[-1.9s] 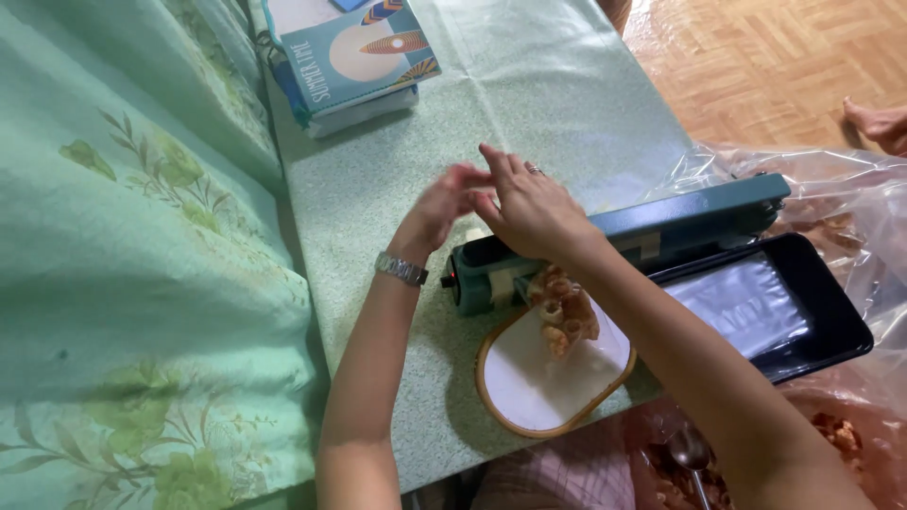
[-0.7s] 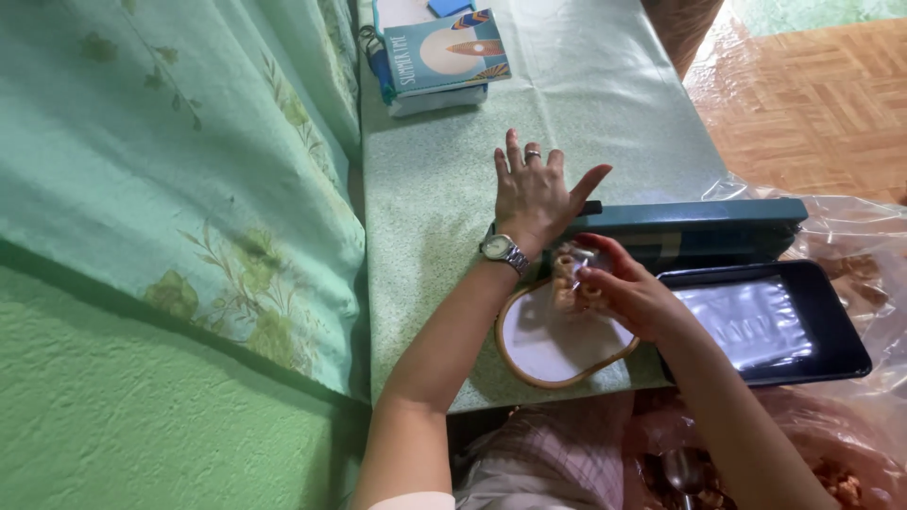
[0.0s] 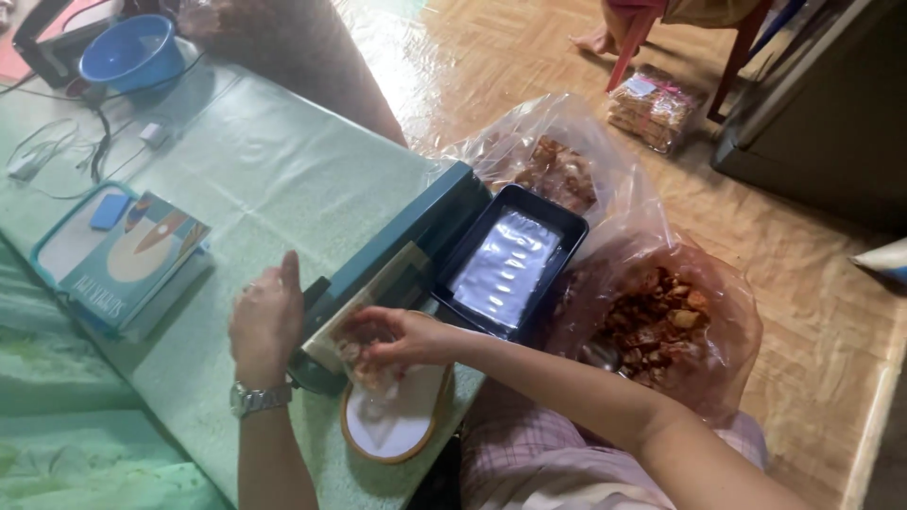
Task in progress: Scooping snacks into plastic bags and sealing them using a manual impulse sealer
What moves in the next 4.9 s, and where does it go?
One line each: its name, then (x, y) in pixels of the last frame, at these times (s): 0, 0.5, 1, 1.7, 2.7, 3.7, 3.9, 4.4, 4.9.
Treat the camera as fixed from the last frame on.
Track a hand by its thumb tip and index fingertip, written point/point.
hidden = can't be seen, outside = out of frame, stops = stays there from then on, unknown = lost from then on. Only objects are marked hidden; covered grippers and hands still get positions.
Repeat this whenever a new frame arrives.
teal impulse sealer arm: (376, 255) (352, 248) (352, 248) (352, 248) (386, 256) (394, 249) stops
small clear snack bag: (368, 360) (632, 188) (528, 282) (378, 339) (387, 340) (396, 333) stops
left hand: (290, 246)/(288, 276) (440, 292)/(419, 254) (524, 315)/(491, 261) (381, 348)/(367, 342) (376, 336)/(378, 338) (384, 329)/(383, 314) (387, 330)/(387, 318) stops
right hand: (367, 358)/(345, 325) (573, 226)/(595, 189) (538, 321)/(537, 268) (348, 276)/(329, 239) (236, 339)/(269, 336) (247, 345)/(284, 332) (248, 344)/(284, 331) (246, 344)/(281, 329) (247, 340)/(276, 321)

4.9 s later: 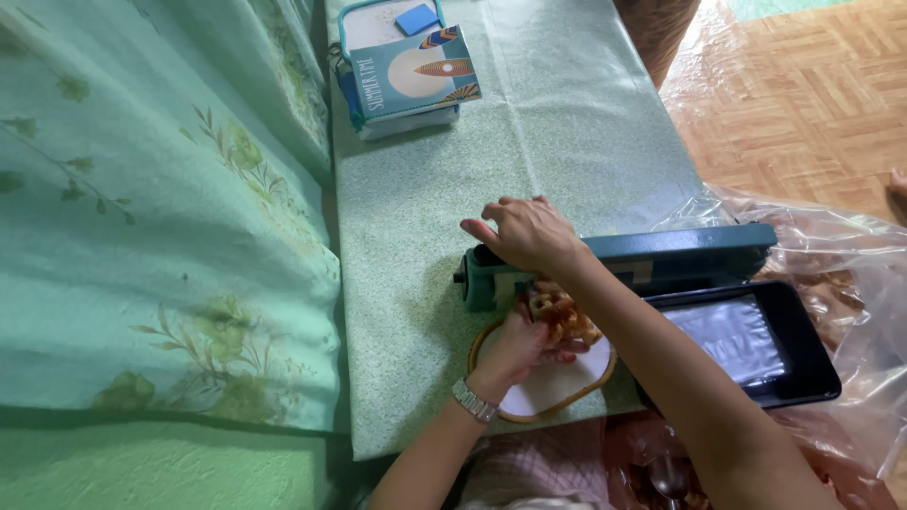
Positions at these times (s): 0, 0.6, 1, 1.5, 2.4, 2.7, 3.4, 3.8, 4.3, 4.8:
teal impulse sealer arm: (624, 246) (622, 217) stops
small clear snack bag: (561, 316) (595, 317) (715, 399) outside hidden hidden hidden hidden hidden hidden
small clear snack bag: hidden hidden hidden hidden (720, 353) (778, 371) outside outside outside (677, 493)
metal scoop: (666, 479) (666, 479) (666, 479) (666, 479) (666, 479) (665, 476) (656, 463) (677, 484) (694, 486) (721, 506)
left hand: (568, 305)/(558, 298) (599, 343)/(582, 312) (713, 426)/(720, 385) (668, 363)/(704, 349) (670, 333)/(688, 334) (736, 355)/(757, 342) outside outside (651, 508)/(645, 506) (668, 492)/(671, 484)
right hand: (467, 221)/(484, 220) (657, 165)/(591, 155) (694, 413)/(727, 380) outside outside outside (648, 471)/(638, 484) (668, 484)/(658, 496) (678, 479)/(684, 490) outside

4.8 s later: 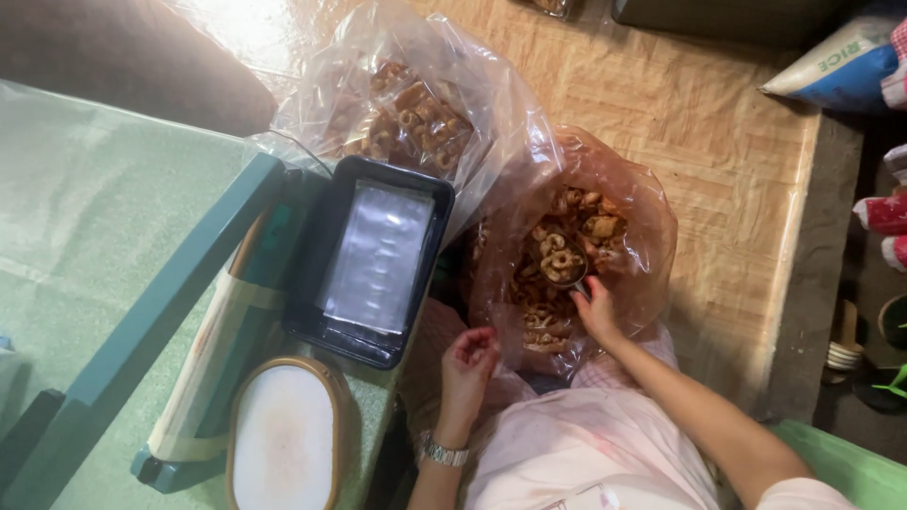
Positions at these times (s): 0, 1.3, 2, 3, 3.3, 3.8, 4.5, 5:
small clear snack bag: (503, 337) (558, 289) (532, 282) (548, 319) (541, 330) (513, 304) (354, 373) (229, 431)
metal scoop: (564, 268) (589, 276) (623, 258) (548, 304) stops
left hand: (498, 346)/(494, 338) (558, 284)/(555, 281) (516, 278)/(512, 275) (482, 307)/(532, 270) (520, 372)/(558, 299) (540, 368)/(538, 300) (333, 489)/(292, 374) outside/(176, 452)
right hand: (573, 291)/(579, 277) (636, 278)/(636, 274) (676, 270)/(673, 273) (531, 297)/(544, 289) (526, 276)/(538, 275) (562, 283)/(549, 205) (380, 384)/(348, 318) (283, 418)/(236, 365)

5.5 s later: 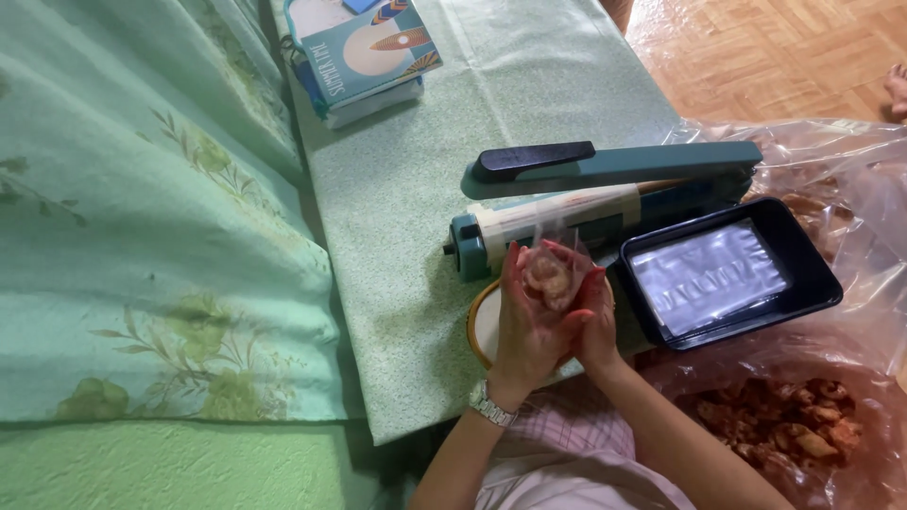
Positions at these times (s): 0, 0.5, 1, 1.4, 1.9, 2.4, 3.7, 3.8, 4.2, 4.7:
teal impulse sealer arm: (618, 162) (618, 162) (618, 162) (618, 162) (618, 162) (618, 162) (611, 175) (606, 179) (605, 178) (620, 164)
small clear snack bag: (550, 271) (548, 263) (546, 287) (547, 307) (548, 289) (553, 271) (552, 261) stops
left hand: (602, 319)/(514, 245) (548, 280)/(538, 237) (540, 265)/(536, 267) (516, 252)/(487, 263) (510, 222)/(490, 225) (514, 208)/(498, 209) (480, 172)/(490, 172) (487, 158)/(497, 167) (499, 123)/(472, 99) (514, 120)/(479, 96)
right hand: (594, 272)/(559, 262) (571, 277)/(566, 234) (559, 267)/(555, 259) (576, 246)/(586, 248) (568, 212)/(575, 223) (577, 206)/(570, 203) (472, 144)/(479, 126) (471, 152)/(478, 134) (477, 176)/(480, 169) (554, 144)/(544, 140)

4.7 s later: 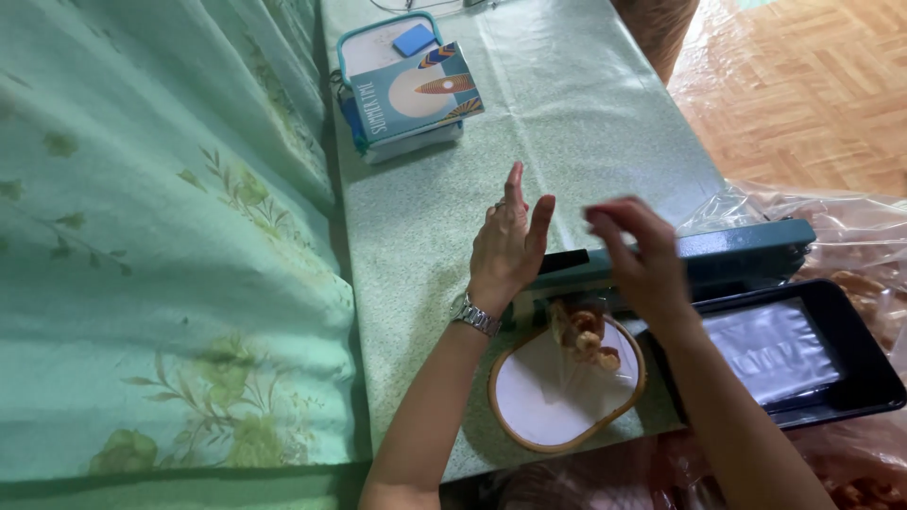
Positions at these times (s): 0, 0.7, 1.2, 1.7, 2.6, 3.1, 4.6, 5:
teal impulse sealer arm: (663, 249) (659, 253) (659, 255) (650, 231) stops
small clear snack bag: (584, 337) (580, 328) (572, 329) (647, 380) outside hidden hidden hidden
metal scoop: outside outside outside outside outside outside (693, 486) (726, 496)
oval white container with wooden rim: (565, 381) (565, 381) (565, 381) (565, 381) (558, 389) (578, 367) (600, 384) (600, 384)
left hand: (554, 197)/(519, 163) (572, 205)/(544, 214) (593, 209)/(550, 229) (561, 362)/(521, 288) (662, 477)/(667, 385) (619, 443)/(611, 387) (755, 352)/(761, 348) (752, 362)/(740, 355)
right hand: (593, 221)/(583, 215) (587, 326)/(582, 294) (580, 327)/(578, 298) (649, 426)/(652, 399) outside (859, 452)/(895, 434) (688, 493)/(680, 502) (700, 493)/(691, 499)

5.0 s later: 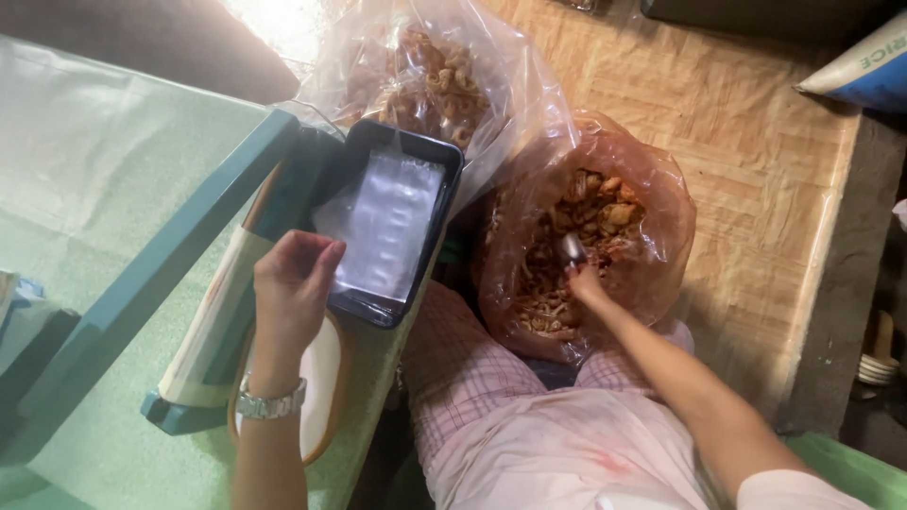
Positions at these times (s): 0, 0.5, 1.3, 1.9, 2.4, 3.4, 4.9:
small clear snack bag: (361, 220) (368, 239) (478, 255) (486, 262) (523, 248) (558, 262) (562, 284)
metal scoop: (571, 249) (573, 252) (581, 254) (625, 268) (617, 261) (645, 242) hidden
left hand: (346, 244)/(341, 245) (351, 275)/(355, 254) (479, 305)/(487, 294) (535, 266)/(540, 259) (565, 255)/(571, 254) (543, 246)/(542, 240) (538, 348)/(557, 281)
right hand: (562, 264)/(565, 271) (564, 257)/(571, 253) (613, 280)/(612, 264) (676, 299)/(669, 273) (673, 285)/(670, 254) (695, 248)/(699, 256) (631, 264)/(584, 258)

